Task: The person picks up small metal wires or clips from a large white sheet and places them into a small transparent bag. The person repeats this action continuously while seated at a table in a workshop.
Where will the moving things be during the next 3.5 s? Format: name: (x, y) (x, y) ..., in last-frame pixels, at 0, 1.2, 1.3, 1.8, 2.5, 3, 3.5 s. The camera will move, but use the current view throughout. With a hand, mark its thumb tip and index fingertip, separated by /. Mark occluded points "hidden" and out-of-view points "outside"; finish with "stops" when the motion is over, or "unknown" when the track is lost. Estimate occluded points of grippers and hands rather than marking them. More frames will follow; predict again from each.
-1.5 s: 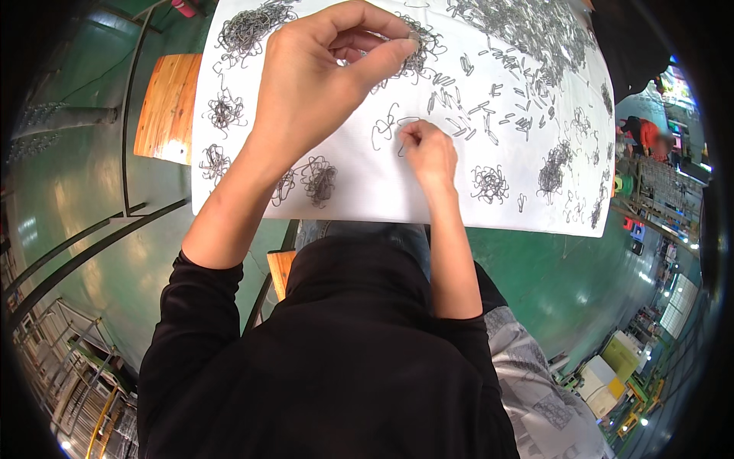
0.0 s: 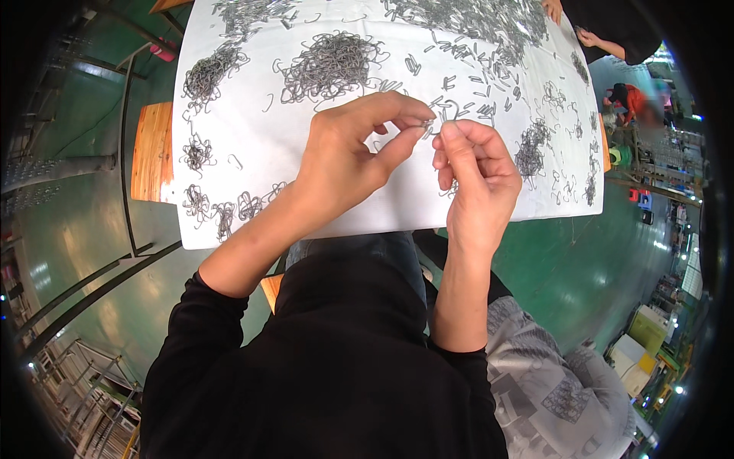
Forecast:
chain of metal hooks and clips: (428, 126) (436, 89) (429, 84) (333, 49) (231, 57) (171, 87) (262, 247)
bent wire hook: (448, 108) (437, 96) (426, 95) hidden hidden hidden hidden
left hand: (417, 133)/(426, 115) (429, 75)/(430, 67) (423, 70)/(425, 60) (324, 19)/(330, 3) (161, 47)/(182, 23) (126, 94)/(141, 67) (246, 262)/(245, 238)
right hand: (447, 125)/(444, 125) (433, 112)/(439, 109) (420, 103)/(428, 102) (384, 95)/(390, 79) (345, 66)/(347, 50) (292, 118)/(284, 96) (295, 98)/(287, 82)

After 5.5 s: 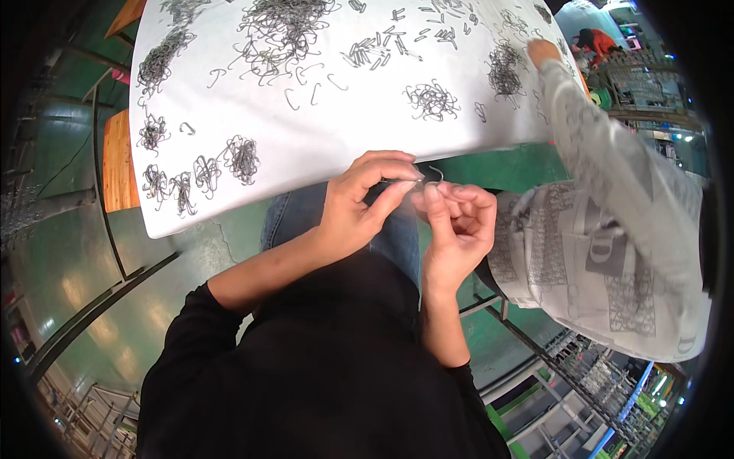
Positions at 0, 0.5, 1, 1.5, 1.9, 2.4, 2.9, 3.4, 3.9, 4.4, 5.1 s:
chain of metal hooks and clips: (419, 182) (400, 176) (391, 172) (406, 165) (385, 182) hidden hidden hidden hidden hidden hidden
small flat metal clip: hidden (369, 62) (393, 105) (409, 156) hidden hidden hidden hidden hidden hidden hidden
left hand: (404, 184)/(412, 176) (371, 67)/(370, 61) (387, 112)/(386, 107) (397, 163)/(399, 153) (382, 191)/(386, 181) (380, 200)/(379, 193) (382, 202)/(381, 194) (378, 199)/(375, 192) (372, 204)/(372, 196) (374, 207)/(377, 200) (377, 206)/(378, 198)
right hand: (430, 192)/(454, 188) (422, 191)/(445, 195) (407, 182)/(426, 181) (397, 177)/(413, 174) (352, 86)/(352, 84) (303, 56)/(299, 55) (229, 57)/(222, 54) (233, 68)/(236, 64) (270, 55)/(274, 52) (447, 98)/(448, 95) (278, 65)/(276, 60)

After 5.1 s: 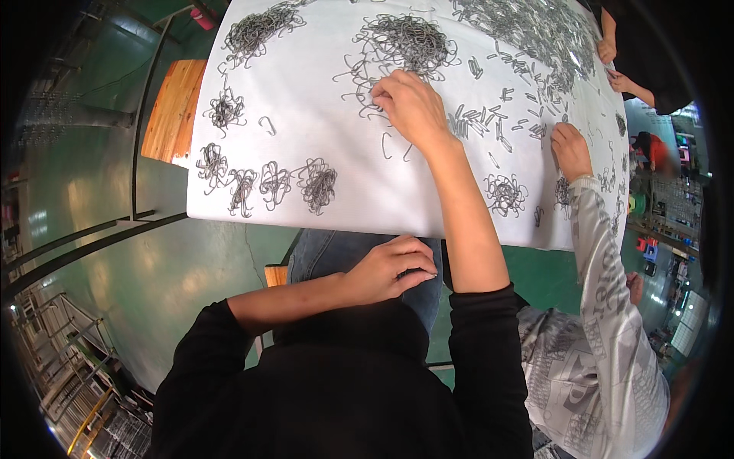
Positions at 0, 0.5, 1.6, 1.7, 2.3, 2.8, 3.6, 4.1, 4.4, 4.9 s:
chain of metal hooks and clips: hidden (438, 265) (474, 259) (472, 259) (462, 256) (470, 263) hidden hidden (460, 261) (473, 265)
bent wire hook: hidden (435, 155) (484, 270) (483, 269) (471, 257) hidden hidden hidden hidden hidden
bent wire hook: hidden hidden hidden hidden hidden hidden hidden (479, 225) (476, 263) (489, 276)
left hand: (427, 280)/(432, 274) (432, 267)/(437, 262) (466, 227)/(477, 216) (476, 180)/(482, 172) (479, 224)/(476, 219) (460, 264)/(463, 257) (432, 256)/(439, 247) (438, 256)/(443, 249) (449, 259)/(460, 252) (489, 173)/(493, 167)
right hand: (381, 99)/(381, 93) (442, 168)/(446, 161) (481, 273)/(482, 272) (480, 273)/(481, 272) (468, 264)/(472, 261) (467, 268)/(474, 263) (363, 107)/(373, 103) (474, 228)/(484, 222) (478, 272)/(494, 272) (485, 283)/(496, 293)

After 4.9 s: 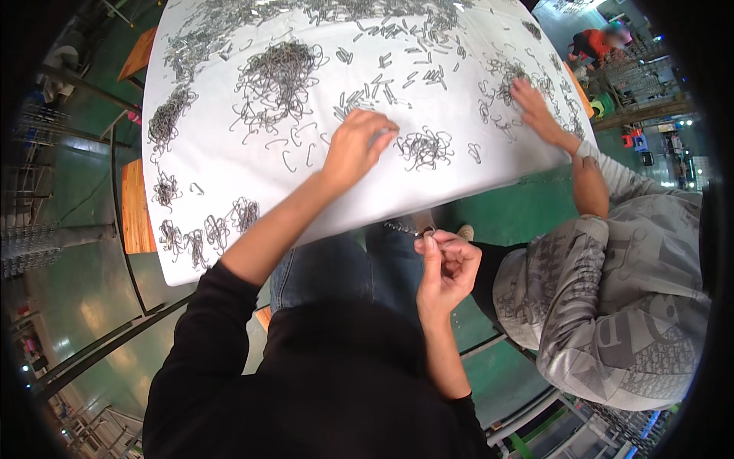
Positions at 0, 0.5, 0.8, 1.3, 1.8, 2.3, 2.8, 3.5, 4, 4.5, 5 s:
chain of metal hooks and clips: (405, 228) (398, 228) (395, 230) (391, 231) (395, 233) (373, 226) hidden hidden (386, 231) (399, 241) (397, 234)
bent wire hook: (428, 232) (414, 231) (407, 229) (397, 226) hidden hidden hidden hidden hidden hidden hidden
small flat metal clip: hidden hidden (375, 132) (385, 169) (396, 220) hidden hidden hidden hidden hidden hidden
bent wire hook: hidden hidden hidden hidden hidden hidden hidden (290, 123) (398, 215) (411, 239) (408, 239)
left hand: (391, 139)/(393, 132) (390, 102)/(391, 99) (372, 133)/(373, 126) (380, 175)/(378, 170) (390, 226)/(392, 219) (380, 234)/(380, 226) (382, 242)/(380, 237) (378, 240)/(379, 234) (378, 238)/(380, 230) (390, 238)/(394, 221) (405, 105)/(404, 100)
right hand: (427, 242)/(444, 246) (412, 238)/(427, 240) (408, 237)/(422, 241) (398, 236)/(411, 239) (393, 238)/(403, 243) (367, 165)/(369, 161) (290, 128)/(292, 124) (287, 119)/(293, 128) (401, 224)/(418, 207) (415, 246)/(434, 246) (410, 247)/(429, 246)

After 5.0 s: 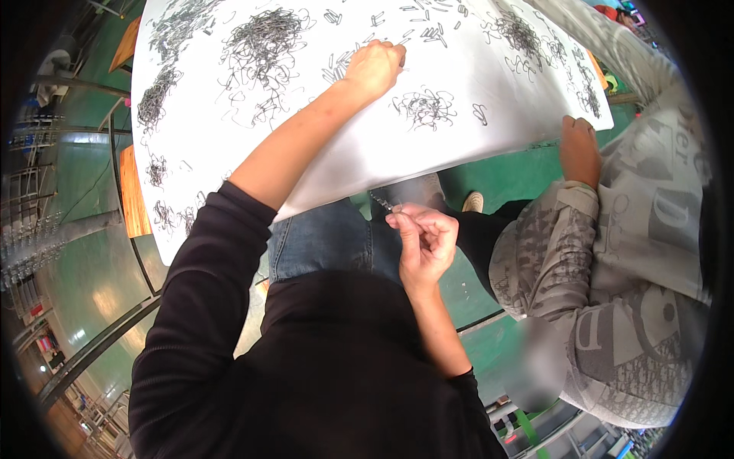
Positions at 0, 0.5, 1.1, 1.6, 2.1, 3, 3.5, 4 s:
bent wire hook: hidden hidden hidden hidden (275, 92) (388, 195) (399, 209) hidden
left hand: (397, 67)/(396, 62) (398, 175)/(399, 171) (382, 207)/(383, 198) (378, 205)/(376, 199) (377, 203)/(376, 198) (369, 204)/(374, 194) (344, 131)/(347, 116) (326, 76)/(327, 68)
right hand: (399, 217)/(418, 217) (401, 210)/(420, 210) (414, 172)/(421, 164) (286, 117)/(280, 112) (281, 98)/(287, 93) (391, 203)/(413, 186) (399, 216)/(417, 217) (390, 211)/(403, 213)

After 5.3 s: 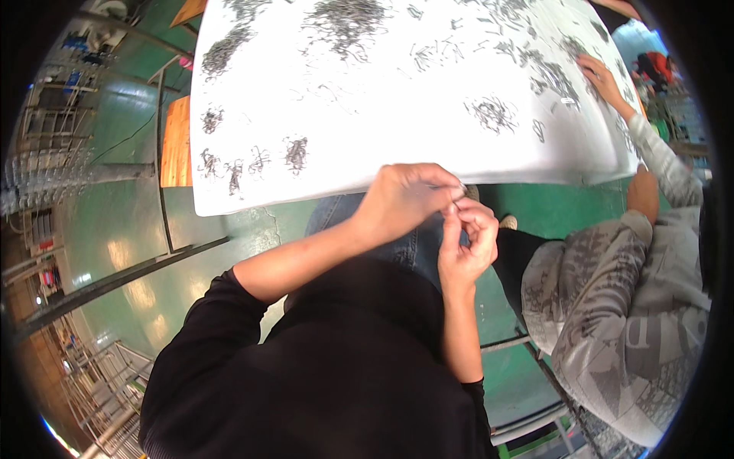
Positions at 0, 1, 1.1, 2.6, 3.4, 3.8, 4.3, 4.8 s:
chain of metal hooks and clips: (454, 202) hidden hidden hidden hidden (437, 193) (442, 194) (436, 196)
bent wire hook: hidden hidden hidden hidden hidden (441, 112) (453, 190) (454, 198)
left hand: (451, 195)/(457, 189) (435, 207)/(436, 201) (434, 206)/(437, 199) (436, 207)/(436, 204) (435, 207)/(437, 201) (431, 199)/(433, 191) (434, 199)/(440, 188) (401, 72)/(401, 64)
right hand: (450, 208)/(459, 213) (326, 92)/(329, 88) (326, 95)/(330, 92) (376, 59)/(354, 58) (352, 75)/(356, 69) (439, 122)/(451, 114) (453, 196)/(470, 193) (454, 204)/(471, 202)

